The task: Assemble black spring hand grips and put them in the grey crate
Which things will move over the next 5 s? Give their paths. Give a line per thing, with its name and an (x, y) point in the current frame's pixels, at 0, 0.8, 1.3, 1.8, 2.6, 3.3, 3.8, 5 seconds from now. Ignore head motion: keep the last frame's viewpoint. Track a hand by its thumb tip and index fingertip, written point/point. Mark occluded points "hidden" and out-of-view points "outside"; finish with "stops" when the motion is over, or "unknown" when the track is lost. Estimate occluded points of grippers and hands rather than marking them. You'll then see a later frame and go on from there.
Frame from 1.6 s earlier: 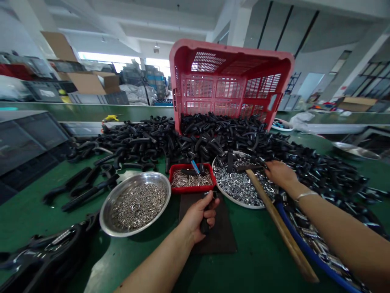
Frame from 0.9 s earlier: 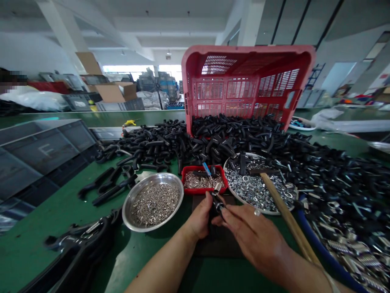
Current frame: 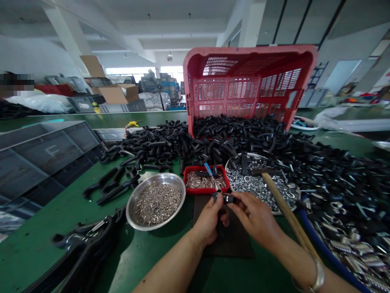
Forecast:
black grip handle with metal spring: (222, 202) (219, 205) (218, 209) (224, 203) (216, 213) stops
adjusting screw with black knob: (231, 199) (229, 197) (229, 200) (235, 206) (223, 228) (223, 228) (223, 228) (221, 225)
wooden-handled hammer: (285, 209) (285, 209) (285, 209) (285, 209) (285, 209) (291, 212) (294, 214) (293, 222)
left hand: (220, 192)/(225, 199) (222, 191)/(222, 199) (223, 192)/(223, 200) (240, 219)/(232, 208) (205, 182)/(201, 181) (215, 191)/(214, 192) (226, 207)/(224, 207) (226, 236)/(219, 205)
right hand: (233, 203)/(229, 196) (229, 198)/(231, 200) (231, 200)/(234, 205) (236, 200)/(236, 218) (275, 214)/(276, 209) (282, 215)/(281, 203) (284, 217)/(281, 203) (304, 253)/(293, 219)

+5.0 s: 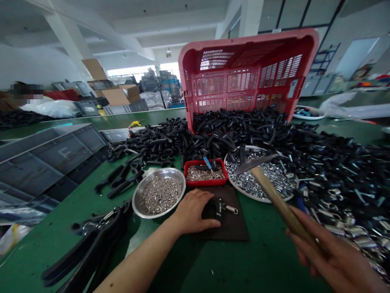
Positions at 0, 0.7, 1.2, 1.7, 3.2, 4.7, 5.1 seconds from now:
black grip handle with metal spring: (215, 204) (216, 205) (221, 195) (230, 202) (229, 198) (216, 206) (218, 208)
adjusting screw with black knob: (219, 214) (221, 216) (231, 208) (241, 210) hidden (225, 216) (224, 219)
wooden-handled hammer: (282, 207) (263, 216) (278, 189) stops
long black grip handle: (122, 187) (122, 187) (122, 187) (126, 175) (217, 195) (214, 189) (217, 192)
left hand: (222, 223)/(217, 196) (222, 224)/(212, 200) (234, 221)/(213, 192) (133, 179)/(132, 176) (216, 183)/(223, 190) (230, 219)/(211, 185) (227, 227)/(217, 187)
right hand: (293, 235)/(285, 205) (283, 241)/(272, 214) (256, 197)/(254, 192) (236, 193)/(234, 194) (224, 192)/(226, 195) (222, 181)/(221, 195) (211, 172)/(212, 168)

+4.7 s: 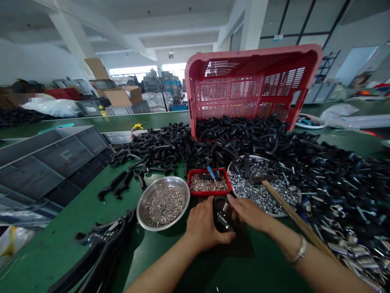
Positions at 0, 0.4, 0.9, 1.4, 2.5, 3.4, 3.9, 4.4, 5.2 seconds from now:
black grip handle with metal spring: (221, 218) (222, 219) (218, 223) (218, 223) (222, 224) (222, 224) (223, 222) (216, 206) (213, 205)
long black grip handle: (219, 202) (222, 205) (216, 207) (216, 207) (223, 207) (216, 207) (222, 210) (218, 224) (215, 225)
left hand: (235, 234)/(216, 196) (232, 242)/(221, 198) (216, 187)/(214, 184) (215, 193)/(217, 193) (224, 216)/(218, 214) (228, 241)/(220, 211) (230, 235)/(220, 212) (216, 206)/(210, 207) (213, 205)/(208, 196)
right hand: (227, 194)/(226, 207) (214, 181)/(216, 177) (222, 180)/(223, 182) (234, 205)/(233, 208) (245, 211)/(236, 204) (233, 209)/(230, 207) (239, 216)/(231, 208) (230, 206)/(227, 207) (216, 172)/(216, 168)

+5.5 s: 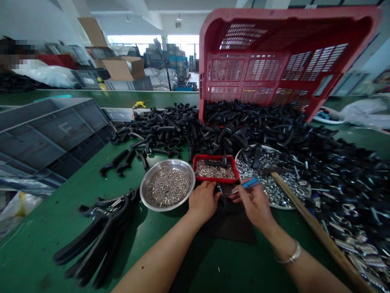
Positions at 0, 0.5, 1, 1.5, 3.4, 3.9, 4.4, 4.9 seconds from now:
long black grip handle: (223, 212) (223, 211) (221, 210) (222, 211) (209, 221) (209, 221) (221, 211) (222, 212)
blue-handled tweezers: (247, 185) (248, 189) (243, 195) (247, 187) (227, 155) stops
left hand: (220, 193)/(216, 183) (219, 193)/(216, 183) (220, 193)/(215, 183) (220, 193)/(216, 182) (172, 177)/(174, 177) (206, 188)/(206, 188) (218, 198)/(216, 197) (218, 199)/(217, 198)
right hand: (240, 187)/(242, 184) (238, 193)/(241, 190) (234, 196)/(237, 192) (238, 188)/(242, 187) (180, 181)/(183, 180) (225, 181)/(224, 182) (241, 194)/(238, 195) (243, 198)/(237, 199)

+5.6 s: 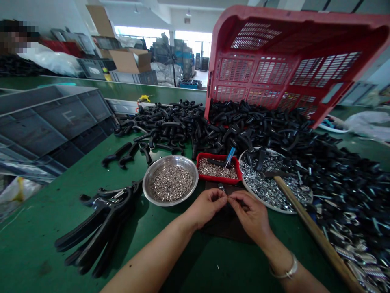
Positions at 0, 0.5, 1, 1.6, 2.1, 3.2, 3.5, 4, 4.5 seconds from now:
black grip handle with metal spring: (222, 190) (222, 194) (222, 195) (225, 197) (230, 197) (229, 197) (230, 197) (233, 203) (226, 203)
left hand: (233, 199)/(227, 201) (219, 187)/(220, 188) (218, 191)/(219, 187) (223, 193)/(228, 188) (229, 204)/(244, 191) (227, 205)/(237, 199) (230, 206)/(235, 205) (229, 197)/(232, 198) (183, 186)/(182, 184)
right hand: (232, 199)/(229, 199) (231, 201)/(229, 201) (234, 207)/(228, 205) (232, 208)/(228, 207) (241, 216)/(235, 211) (242, 216)/(235, 212) (242, 216)/(235, 212) (248, 215)/(242, 209) (250, 208)/(245, 203)

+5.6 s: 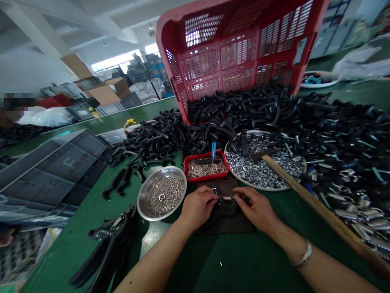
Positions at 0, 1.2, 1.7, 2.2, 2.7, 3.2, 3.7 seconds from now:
right hand: (237, 196)/(233, 191) (237, 197)/(232, 193) (233, 217)/(226, 213) (232, 217)/(227, 213) (232, 218)/(226, 212) stops

